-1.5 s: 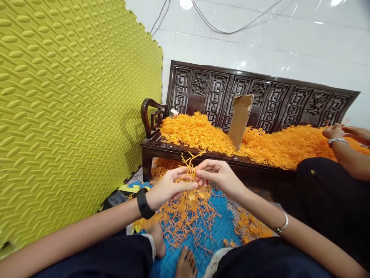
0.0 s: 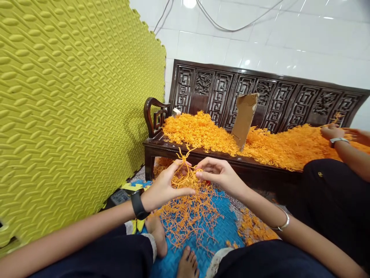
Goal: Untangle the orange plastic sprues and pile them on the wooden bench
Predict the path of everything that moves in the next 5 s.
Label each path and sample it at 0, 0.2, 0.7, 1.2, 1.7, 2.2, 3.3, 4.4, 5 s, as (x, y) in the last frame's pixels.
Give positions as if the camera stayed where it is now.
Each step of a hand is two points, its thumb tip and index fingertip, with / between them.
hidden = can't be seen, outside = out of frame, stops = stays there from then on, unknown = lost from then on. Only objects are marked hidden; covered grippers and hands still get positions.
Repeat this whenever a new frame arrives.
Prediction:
orange plastic sprue bunch: (186, 171) (187, 171) (190, 185) (171, 169) (180, 177) (180, 176) (167, 177) (156, 172) (164, 170)
left hand: (195, 188)/(191, 166) (199, 194)/(193, 171) (197, 196)/(196, 190) (179, 175)/(177, 172) (188, 183)/(185, 181) (187, 185)/(183, 181) (176, 187)/(172, 182) (167, 178)/(163, 174) (173, 172)/(172, 170)
right hand: (197, 176)/(197, 172) (197, 172)/(201, 175) (216, 189)/(213, 194) (215, 150)/(215, 153) (229, 138)/(229, 136) (194, 178)/(191, 182) (199, 178)/(196, 178) (205, 189)/(209, 189) (201, 169)/(199, 168)

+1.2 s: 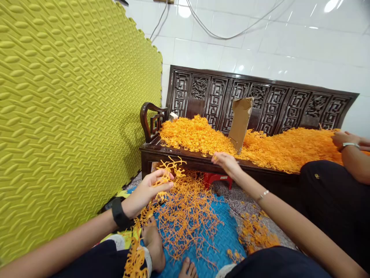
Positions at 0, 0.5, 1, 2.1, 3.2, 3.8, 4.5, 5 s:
orange plastic sprue bunch: (168, 176) (177, 184) (177, 183) (164, 184) (152, 179) (160, 177) (175, 199) (158, 194)
left hand: (176, 182)/(174, 179) (186, 191)/(182, 188) (185, 192)/(181, 188) (173, 195)/(169, 189) (164, 185)/(160, 180) (170, 178)/(168, 176) (184, 200)/(182, 199) (171, 205)/(170, 202)
right hand: (213, 154)/(213, 157) (227, 141)/(226, 140) (192, 185)/(189, 189) (197, 183)/(194, 183) (203, 196)/(207, 195) (199, 174)/(198, 173) (183, 220)/(191, 223) (216, 248)/(225, 250)

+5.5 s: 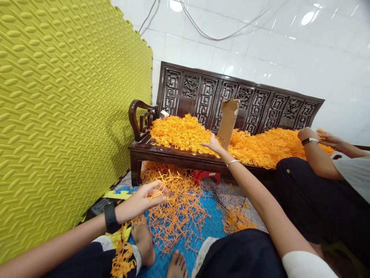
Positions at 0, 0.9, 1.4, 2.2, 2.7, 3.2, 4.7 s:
orange plastic sprue bunch: (160, 190) (161, 177) (172, 178) (182, 222) (149, 172) (165, 179) (190, 175)
left hand: (170, 197)/(167, 194) (164, 161)/(168, 161) (185, 182)/(179, 185) (190, 232)/(191, 242) (162, 175)/(159, 175) (162, 160)/(168, 164) (169, 163)/(181, 181)
right hand: (200, 142)/(203, 140) (172, 197)/(176, 190) (181, 187)/(177, 180) (195, 232)/(196, 238) (195, 168)/(196, 170) (193, 165)/(190, 166) (194, 157)/(194, 155)

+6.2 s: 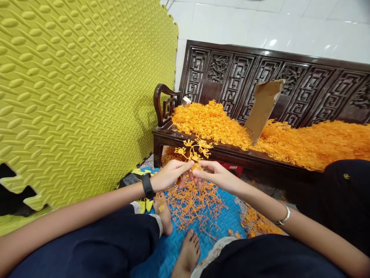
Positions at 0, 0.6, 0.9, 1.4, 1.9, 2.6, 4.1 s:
orange plastic sprue bunch: (195, 153) (196, 155) (198, 165) (209, 177) (188, 150) (192, 155) (184, 158)
left hand: (195, 162)/(192, 183) (195, 160)/(189, 171) (201, 171)/(192, 182) (213, 176)/(202, 189) (191, 154)/(187, 162) (191, 160)/(188, 169) (183, 161)/(180, 170)
right hand: (193, 173)/(195, 179) (188, 179)/(197, 185) (191, 190)/(204, 193) (204, 204)/(213, 210) (199, 222)/(204, 222) (239, 129)/(241, 123) (215, 167)/(216, 168)

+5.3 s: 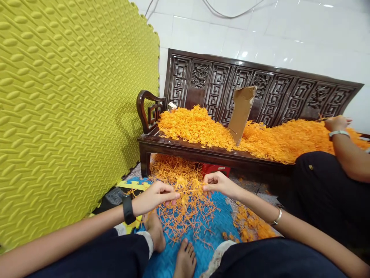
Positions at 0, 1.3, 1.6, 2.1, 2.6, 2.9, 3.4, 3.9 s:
orange plastic sprue bunch: (186, 189) (179, 182) (178, 177) (178, 180) (185, 188) (186, 187) (166, 180) (168, 184)
left hand: (181, 194)/(174, 207) (176, 182)/(167, 195) (175, 179)/(168, 193) (174, 179)/(168, 193) (178, 192)/(168, 206) (181, 192)/(170, 206) (165, 181)/(155, 194) (169, 183)/(159, 196)
right hand: (202, 191)/(207, 190) (217, 157)/(216, 157) (213, 147)/(210, 141) (195, 152)/(185, 164) (196, 182)/(198, 187) (201, 181)/(205, 189) (211, 183)/(213, 187) (205, 155)/(201, 160)

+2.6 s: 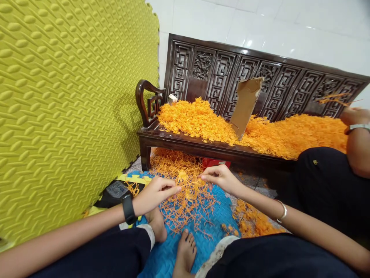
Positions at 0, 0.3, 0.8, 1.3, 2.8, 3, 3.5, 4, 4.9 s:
orange plastic sprue bunch: (188, 184) (190, 183) (169, 176) (171, 179) (170, 188) (180, 194) (181, 200) (188, 196) (196, 226)
left hand: (182, 188)/(171, 202) (185, 188)/(174, 202) (168, 177)/(158, 190) (172, 179)/(161, 192) (170, 191)/(156, 203) (180, 195)/(165, 207) (183, 201)/(169, 211) (189, 197)/(176, 208) (197, 223)/(178, 232)
right hand: (200, 178)/(202, 183) (205, 177)/(209, 185) (214, 178)/(215, 182) (207, 150)/(203, 155) (221, 140)/(217, 135) (218, 143)/(220, 133) (219, 128)/(220, 125) (205, 144)/(200, 147) (206, 217)/(211, 227)

